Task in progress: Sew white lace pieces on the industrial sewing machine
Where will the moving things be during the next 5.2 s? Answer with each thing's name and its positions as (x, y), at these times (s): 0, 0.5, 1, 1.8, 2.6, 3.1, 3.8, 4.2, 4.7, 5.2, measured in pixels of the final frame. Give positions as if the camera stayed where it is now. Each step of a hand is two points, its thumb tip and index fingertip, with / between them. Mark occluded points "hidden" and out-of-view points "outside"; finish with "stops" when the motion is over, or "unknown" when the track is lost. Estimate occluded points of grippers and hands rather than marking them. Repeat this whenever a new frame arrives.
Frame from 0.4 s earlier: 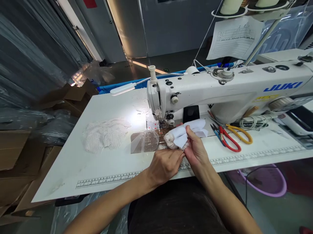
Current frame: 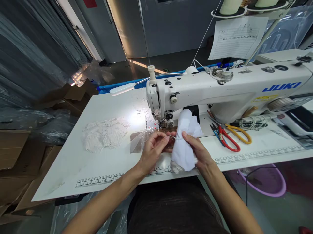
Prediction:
white paper wrapper: (185, 142) (184, 133) (192, 130) (183, 141) (193, 130) (191, 127) stops
bundle of white lace pieces: (177, 167) (184, 153) (182, 143) (193, 149) (198, 150) (187, 146) (184, 149) (182, 154) (182, 153) (179, 138)
white elastic band: (175, 138) (176, 137) (179, 152) hidden hidden hidden hidden hidden (164, 146) (164, 146)
sheer white mesh piece: hidden hidden hidden hidden hidden hidden hidden (168, 139) (161, 128) (138, 151)
left hand: (169, 137)/(167, 138) (176, 140)/(176, 142) (176, 157)/(176, 159) (181, 145)/(183, 139) (187, 146)/(190, 149) (173, 154)/(182, 154) (178, 153)/(179, 146) (170, 131)/(171, 131) (151, 121)/(154, 118) (150, 152)/(154, 142)
right hand: (182, 133)/(174, 133) (177, 130)/(176, 129) (187, 121)/(186, 122) (193, 145)/(193, 130) (207, 132)/(206, 130) (197, 140)/(198, 130) (186, 140)/(186, 141) (193, 135)/(190, 135) (191, 141)/(189, 132) (178, 155)/(176, 141)

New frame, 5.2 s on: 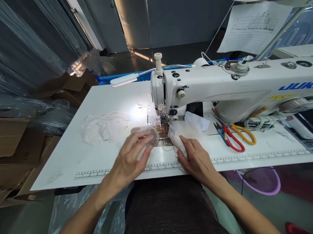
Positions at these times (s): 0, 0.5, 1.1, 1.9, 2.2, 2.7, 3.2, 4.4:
white paper wrapper: (196, 123) (191, 137) (188, 140) (162, 142) (160, 139) (158, 136) (162, 135) (167, 137)
bundle of white lace pieces: (182, 135) (203, 142) (195, 136) hidden hidden hidden hidden hidden
white elastic band: (167, 144) (167, 144) (167, 144) (166, 144) (165, 144) (180, 142) (181, 206) (191, 154)
left hand: (152, 149)/(156, 138) (188, 151)/(182, 136) (187, 144)/(184, 134) (162, 147)/(164, 143) unknown
right hand: (179, 152)/(178, 138) (196, 139)/(192, 139) (192, 136)/(195, 134) (193, 146)/(186, 128) (171, 140)/(172, 140) (191, 148)/(188, 144) (174, 230)/(180, 211) (173, 152)/(175, 141)

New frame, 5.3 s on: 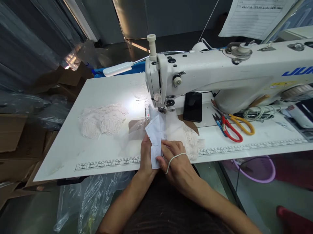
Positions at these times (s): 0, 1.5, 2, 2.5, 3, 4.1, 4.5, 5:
white paper wrapper: (156, 136) (148, 142) (149, 143) (153, 141) (166, 138) (165, 128) (192, 136) (193, 145)
bundle of white lace pieces: (183, 135) (183, 134) (186, 130) (184, 124) hidden hidden (194, 160) (192, 176)
white elastic band: (174, 159) (196, 147) (198, 143) (204, 153) (180, 144) (179, 144) (207, 151) (212, 165)
left hand: (149, 131)/(157, 133) (143, 146)/(145, 137) (146, 148)/(147, 142) (152, 145)/(154, 139) (172, 139)/(171, 129) (165, 129)/(180, 128) (175, 132)/(175, 126) (170, 141)/(166, 152)
right hand: (158, 159)/(156, 145) (176, 150)/(189, 129) (187, 145)/(186, 131) (188, 143)/(187, 130) (168, 151)/(159, 135) (168, 148)/(165, 133) (192, 145)/(185, 139) (189, 158)/(182, 160)

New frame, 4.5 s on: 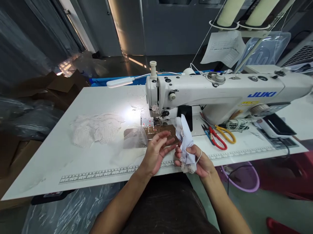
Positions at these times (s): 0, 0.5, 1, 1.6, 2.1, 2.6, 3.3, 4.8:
white paper wrapper: (186, 143) (188, 149) (185, 157) (159, 131) (189, 134) (195, 115) stops
bundle of white lace pieces: (188, 166) (187, 181) hidden hidden (196, 154) (199, 124) stops
white elastic band: (199, 157) (203, 168) (180, 168) (170, 154) (190, 145) hidden hidden hidden
sheer white mesh piece: (138, 135) (138, 135) (138, 135) (138, 135) (138, 135) (134, 137) (138, 138) (143, 131)
left hand: (170, 139)/(171, 134) (167, 147)/(162, 158) (189, 175)/(189, 162) (175, 146)/(170, 145) (185, 179)/(185, 154) (120, 144)/(122, 139) (112, 153)/(115, 156) (140, 131)/(139, 123)
right hand: (186, 151)/(179, 147) (183, 163)/(177, 166) (187, 169)/(187, 168) (180, 160)/(181, 176) (190, 139)/(188, 135) (161, 136)/(160, 134) (142, 132)/(140, 130) (162, 143)/(157, 127)

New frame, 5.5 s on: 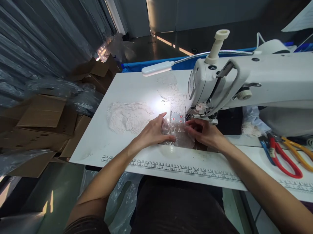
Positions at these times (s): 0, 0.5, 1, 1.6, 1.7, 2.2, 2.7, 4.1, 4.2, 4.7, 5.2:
sheer white mesh piece: (177, 133) (173, 133) (174, 134) (177, 133) (181, 134) (185, 137) (171, 137) (190, 140) (190, 140) (184, 141) (191, 142)
sheer white mesh piece: hidden hidden hidden hidden hidden (223, 142) (206, 161) (204, 140) (203, 140) (224, 143) (199, 139)
left hand: (176, 140)/(168, 115) (169, 132)/(167, 128) (169, 136)/(168, 129) (160, 138)/(160, 126) (157, 135)/(157, 122) (182, 149)/(184, 139) (224, 174)/(218, 138) (184, 132)/(180, 133) (182, 131)/(179, 130) (176, 138)/(177, 133) (183, 139)/(190, 142)
right hand: (185, 130)/(186, 128) (183, 130)/(186, 139) (183, 129)/(187, 138) (204, 138)/(198, 136) unknown

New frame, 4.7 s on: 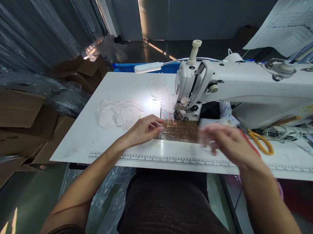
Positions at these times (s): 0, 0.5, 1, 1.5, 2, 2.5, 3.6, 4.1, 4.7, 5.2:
sheer white mesh piece: (171, 130) (177, 131) (179, 130) (163, 129) (160, 127) (160, 126) (167, 130) (183, 128) (190, 124) (187, 126)
sheer white mesh piece: (204, 132) (185, 132) (183, 133) (166, 132) (164, 130) (164, 130) (170, 140) (194, 133) (212, 123) (208, 124)
left hand: (165, 129)/(166, 126) (171, 131)/(177, 134) (176, 139)/(175, 141) (173, 120)/(171, 118) (169, 116)/(172, 108) (172, 113)/(175, 104) (172, 121)/(171, 122) (170, 102)/(172, 100) (166, 127)/(169, 127) (165, 137)/(171, 130)
right hand: (214, 129)/(206, 133) (191, 132)/(187, 130) (175, 147)/(176, 145) (176, 134)/(179, 135) (176, 136)/(170, 129) (175, 137)/(169, 130) (178, 146)/(169, 135) (211, 131)/(207, 126) (227, 114)/(222, 117) (222, 120)/(217, 121)

